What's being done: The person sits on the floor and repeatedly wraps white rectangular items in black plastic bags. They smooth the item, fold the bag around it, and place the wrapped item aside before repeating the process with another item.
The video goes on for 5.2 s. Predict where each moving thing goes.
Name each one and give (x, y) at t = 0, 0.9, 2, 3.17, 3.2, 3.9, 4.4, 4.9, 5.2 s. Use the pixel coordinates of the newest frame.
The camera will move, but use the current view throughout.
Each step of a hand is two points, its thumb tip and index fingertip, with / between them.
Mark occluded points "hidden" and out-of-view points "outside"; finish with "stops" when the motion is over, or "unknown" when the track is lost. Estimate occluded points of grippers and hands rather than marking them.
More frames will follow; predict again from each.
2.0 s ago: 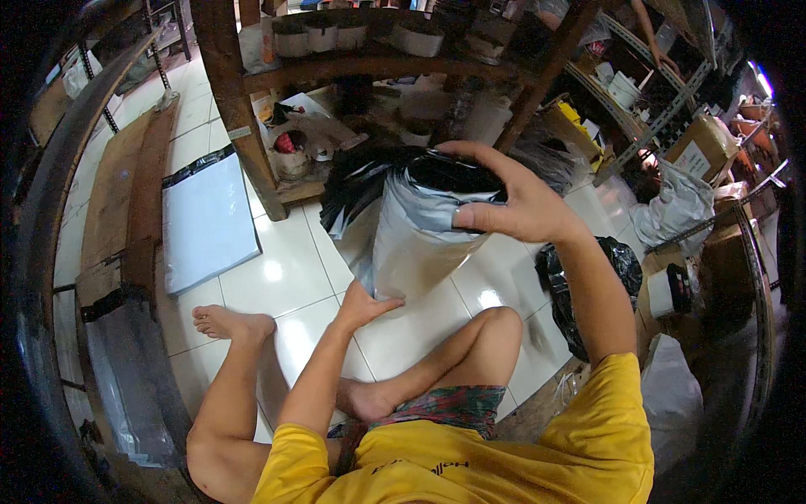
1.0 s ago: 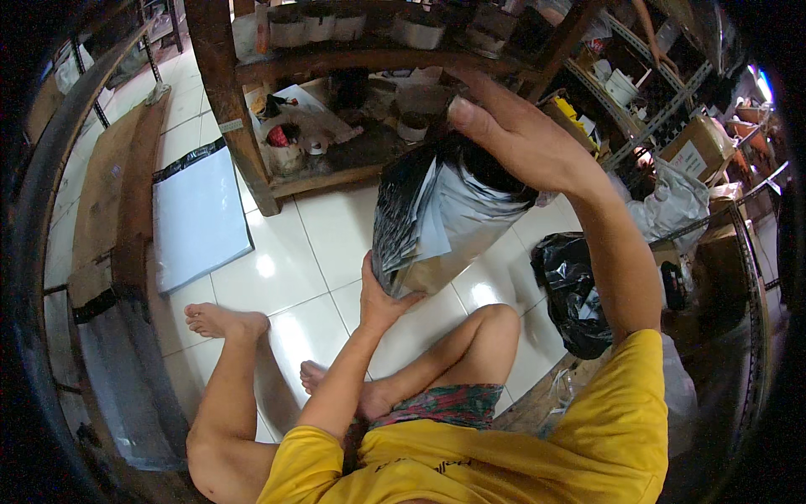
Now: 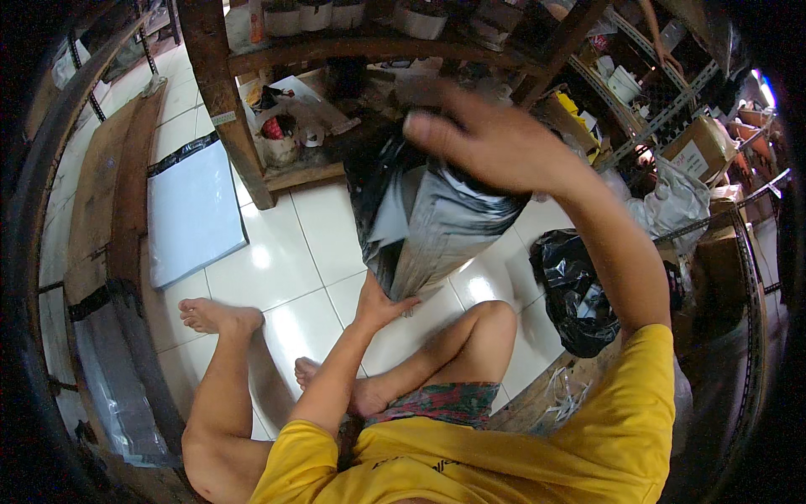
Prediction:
stack of white plastic mailer bags with black flaps: (428, 214) (433, 225) (440, 227) (471, 209) (467, 209) (350, 232) (339, 293) (344, 282) (352, 285)
left hand: (416, 300)/(389, 257) (428, 299)/(392, 264) (435, 295)/(414, 262) (428, 287)/(412, 260) (426, 289)/(411, 260) (360, 279)/(358, 272) (359, 320)/(362, 325) (360, 321)/(373, 333) (352, 332)/(360, 332)
right hand: (408, 151)/(424, 100) (429, 140)/(435, 95) (473, 152)/(480, 101) (433, 302)/(474, 251) (429, 297)/(468, 249) (417, 223)/(410, 205) (389, 305)/(352, 273) (373, 228)/(372, 193) (377, 238)/(372, 201)

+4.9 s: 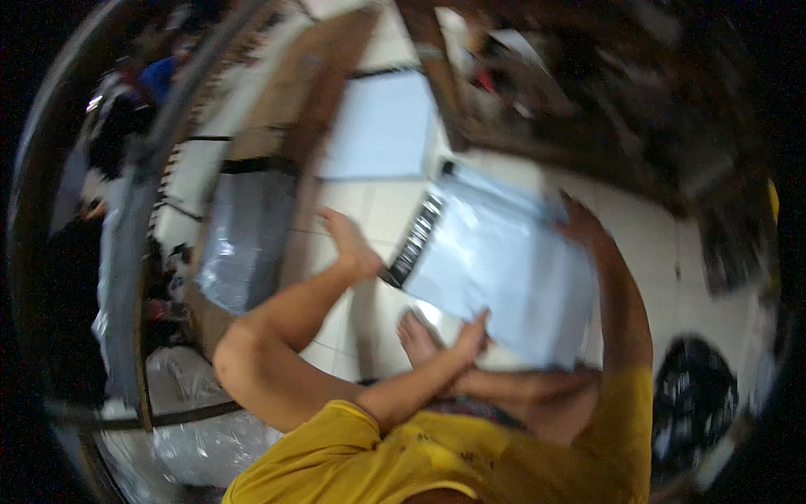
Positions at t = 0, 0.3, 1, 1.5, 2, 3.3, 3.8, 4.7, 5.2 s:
left hand: (487, 306)/(491, 323) (472, 312)/(480, 316) (466, 313)/(475, 318) (469, 304)/(478, 308) (423, 248)/(415, 245) (424, 224)/(421, 217) (416, 247)/(412, 233) (609, 278)/(617, 248) (575, 337)/(587, 305)
right hand: (548, 224)/(563, 187) (547, 237)/(559, 196) (593, 207)/(601, 181) (570, 318)/(580, 312) (572, 318)/(583, 325) (577, 322)/(585, 312) (577, 320)/(597, 302) (549, 330)/(579, 316) (556, 325)/(581, 304)

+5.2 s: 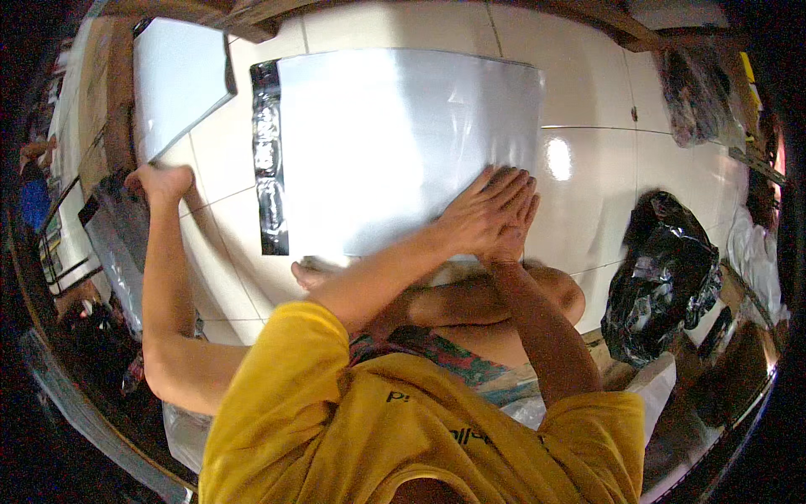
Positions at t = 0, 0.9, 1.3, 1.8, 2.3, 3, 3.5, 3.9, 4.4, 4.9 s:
stack of white plastic mailer bags with black flaps: (393, 151) (393, 151) (393, 151) (393, 151) (394, 143) (376, 150) (372, 159) (360, 161) (348, 171) (327, 168)
left hand: (510, 214)/(516, 172) (352, 174)/(325, 147) (466, 104)/(442, 61) (329, 92)/(303, 62) (286, 142)/(273, 142) (295, 158)/(301, 157) (328, 170)/(340, 168) (322, 173)/(338, 166) (298, 168)/(323, 162) (324, 171)/(314, 152)
right hand: (481, 198)/(507, 166) (485, 109)/(510, 71) (478, 119)/(504, 76) (519, 133)/(545, 116) (518, 165)/(521, 156) (470, 150)/(491, 125) (452, 157)/(461, 138) (400, 181)/(437, 130) (367, 179)/(386, 141) (338, 150)/(370, 136)

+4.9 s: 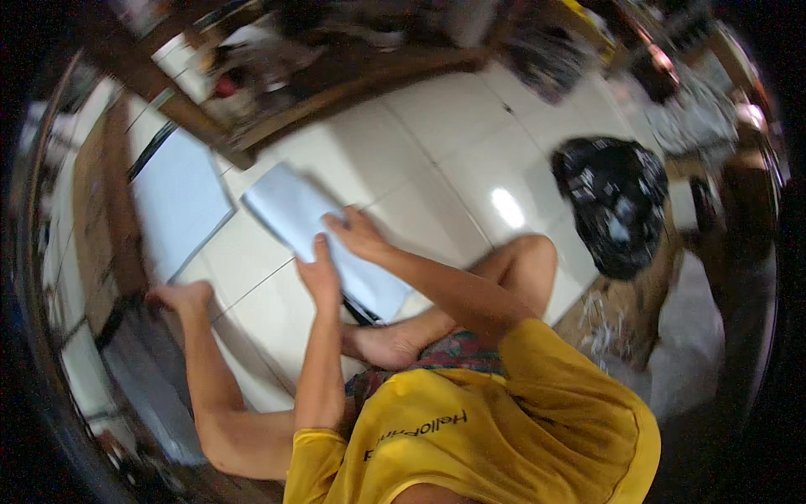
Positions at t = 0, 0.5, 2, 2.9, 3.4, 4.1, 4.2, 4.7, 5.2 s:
stack of white plastic mailer bags with black flaps: (321, 239) (316, 197) (296, 237) (334, 215) (315, 208) (338, 191) (345, 188) (305, 210) (301, 208)
left hand: (320, 235)/(308, 232) (352, 255)/(290, 216) (346, 244)/(296, 213) (329, 230)/(293, 211) (370, 238)/(308, 213) (354, 231)/(315, 206) (350, 229)/(315, 204) (351, 229)/(316, 203) (349, 226)/(303, 196)
right hand: (326, 219)/(343, 212) (370, 156)/(349, 132) (243, 239)/(204, 152) (200, 223)/(179, 134) (249, 154)/(234, 75) (188, 179)/(177, 91) (202, 169)/(191, 88) (290, 160)/(256, 73) (234, 175)/(202, 105)

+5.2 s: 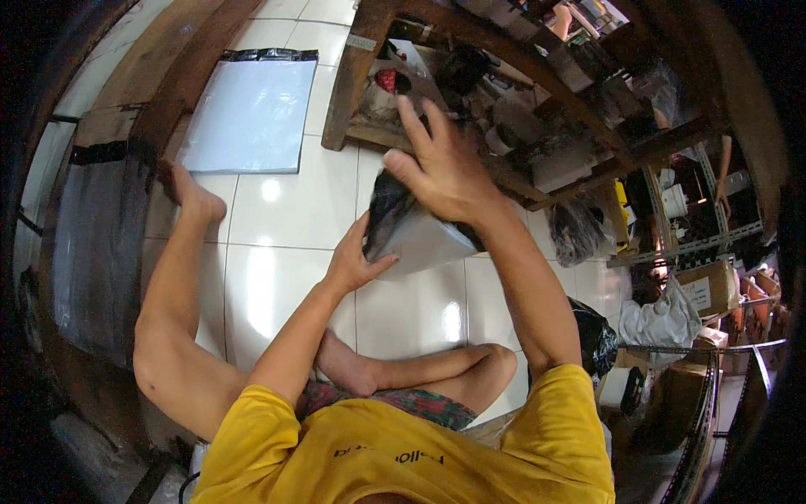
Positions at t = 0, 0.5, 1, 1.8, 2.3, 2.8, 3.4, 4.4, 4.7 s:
stack of white plastic mailer bags with black flaps: (418, 227) (418, 229) (427, 230) (421, 222) (424, 231) (437, 218) (423, 226) (369, 281) (354, 273)
left hand: (394, 260)/(376, 211) (395, 261)/(383, 222) (395, 264)/(381, 216) (392, 261)/(377, 208) (394, 255)/(380, 204) (396, 236)/(395, 205) (369, 248)/(367, 248) (290, 257)/(286, 259) (271, 248)/(268, 249)
right hand: (397, 164)/(419, 97) (456, 192)/(468, 134) (469, 152)/(480, 98) (424, 206)/(447, 121) (422, 160)/(446, 95) (481, 268)/(503, 244) (430, 259)/(439, 250) (440, 293)/(450, 278) (435, 277)/(449, 276)

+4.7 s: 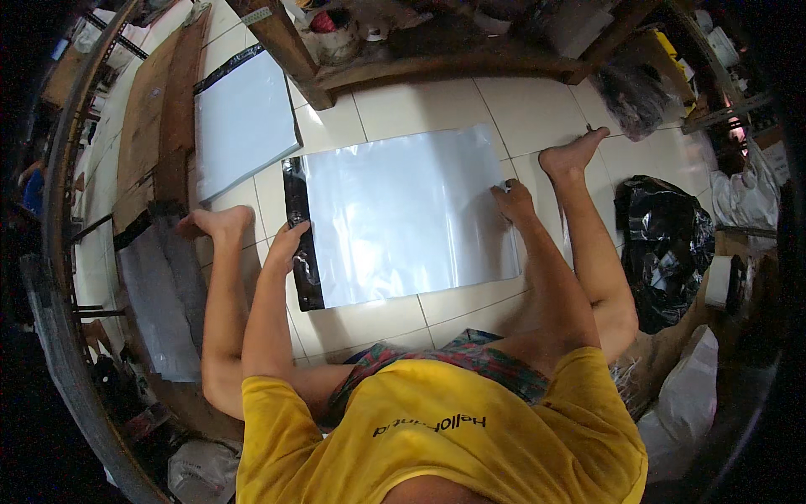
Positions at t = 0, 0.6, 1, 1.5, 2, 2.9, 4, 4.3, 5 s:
left hand: (310, 223)/(310, 226) (311, 229)/(308, 222) (320, 234)/(297, 224) (314, 238)/(293, 224) (308, 249)/(298, 239) (313, 269)/(291, 252) (489, 151)/(485, 122) (487, 258)/(469, 223) (367, 254)/(340, 233)
right hand: (490, 189)/(509, 183) (503, 187)/(505, 173) (504, 183)/(505, 171) (506, 181)/(506, 170) (506, 176)/(507, 172) (469, 221)/(484, 188) (467, 260)/(476, 222) (472, 252)/(478, 218) (451, 170)/(462, 131)

